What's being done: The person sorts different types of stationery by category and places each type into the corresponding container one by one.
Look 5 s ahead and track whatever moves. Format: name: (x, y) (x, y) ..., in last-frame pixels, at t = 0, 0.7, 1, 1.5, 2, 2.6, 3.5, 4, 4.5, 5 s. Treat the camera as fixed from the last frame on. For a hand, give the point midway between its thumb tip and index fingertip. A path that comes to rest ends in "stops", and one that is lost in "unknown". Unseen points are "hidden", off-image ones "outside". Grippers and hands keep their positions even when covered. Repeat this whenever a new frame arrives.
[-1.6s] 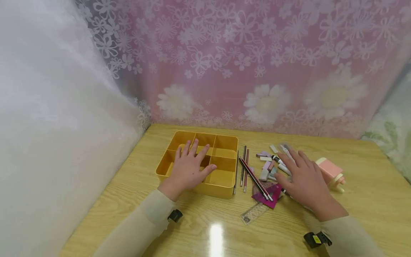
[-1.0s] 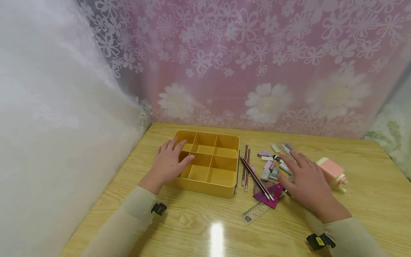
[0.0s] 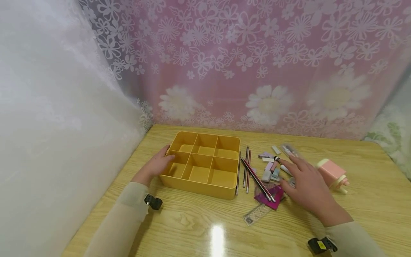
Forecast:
pink and cream pencil sharpener: (333, 174) (333, 174) (333, 174) (318, 168) (323, 173) (332, 178) (332, 174) (328, 173) (287, 142) (236, 132)
right hand: (283, 170) (304, 167) (320, 162) (320, 163) (324, 170) (334, 177) (335, 172) (335, 168) (296, 136) (238, 126)

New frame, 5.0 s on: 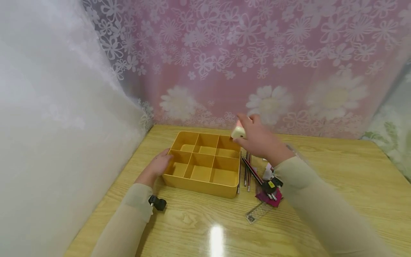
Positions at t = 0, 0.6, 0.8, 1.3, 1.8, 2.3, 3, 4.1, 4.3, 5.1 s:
pink and cream pencil sharpener: (239, 131) (197, 130) (188, 131) (184, 138) (183, 142) (184, 144) (186, 145) stops
right hand: (238, 126) (196, 128) (187, 130) (185, 137) (184, 142) (185, 145) (188, 148) (239, 135) (250, 135) (283, 144)

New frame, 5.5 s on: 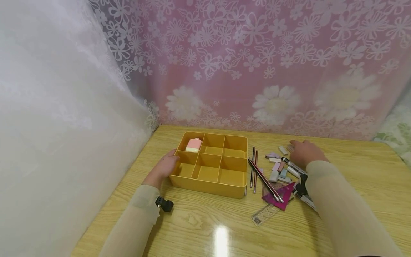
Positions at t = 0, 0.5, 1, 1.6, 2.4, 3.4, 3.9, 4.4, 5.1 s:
clear case with pink contents: (291, 148) (292, 150) (303, 153) (301, 147) (237, 136) (186, 154) (187, 159) stops
right hand: (296, 149) (298, 148) (303, 143) (293, 133) (239, 121) (188, 141) (188, 147) (195, 147) (220, 144)

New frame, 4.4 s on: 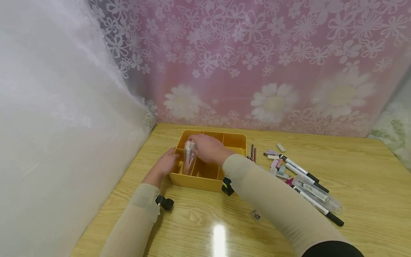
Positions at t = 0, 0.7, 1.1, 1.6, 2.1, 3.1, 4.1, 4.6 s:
clear compass case with label: (318, 194) (318, 194) (318, 194) (318, 194) (318, 194) (316, 186) (285, 161) (255, 150)
right hand: (195, 145) (219, 142) (252, 147) (291, 167) (324, 193) (332, 192) (292, 149) (256, 135)

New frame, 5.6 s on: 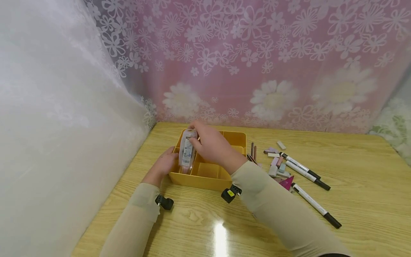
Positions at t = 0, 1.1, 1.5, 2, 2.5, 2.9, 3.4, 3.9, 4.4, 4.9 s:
clear compass case with label: (187, 148) (187, 157) stops
white marker with black cap: (301, 166) (301, 166) (301, 166) (301, 166) (301, 166) (301, 166) (299, 163) (298, 162) (300, 151) (271, 138)
right hand: (193, 134) (196, 147) (213, 144) (251, 139) (287, 152) (312, 168) unknown

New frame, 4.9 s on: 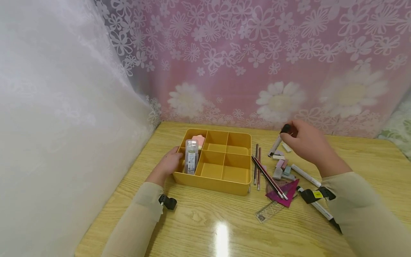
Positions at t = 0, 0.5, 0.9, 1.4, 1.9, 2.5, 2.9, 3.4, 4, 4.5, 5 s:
white marker with black cap: (279, 141) (239, 129) (217, 133) (208, 137) stops
right hand: (284, 134) (245, 121) (222, 124) (212, 130) (213, 130) (218, 129) (234, 132) (266, 145) (306, 166) (324, 180) (329, 187)

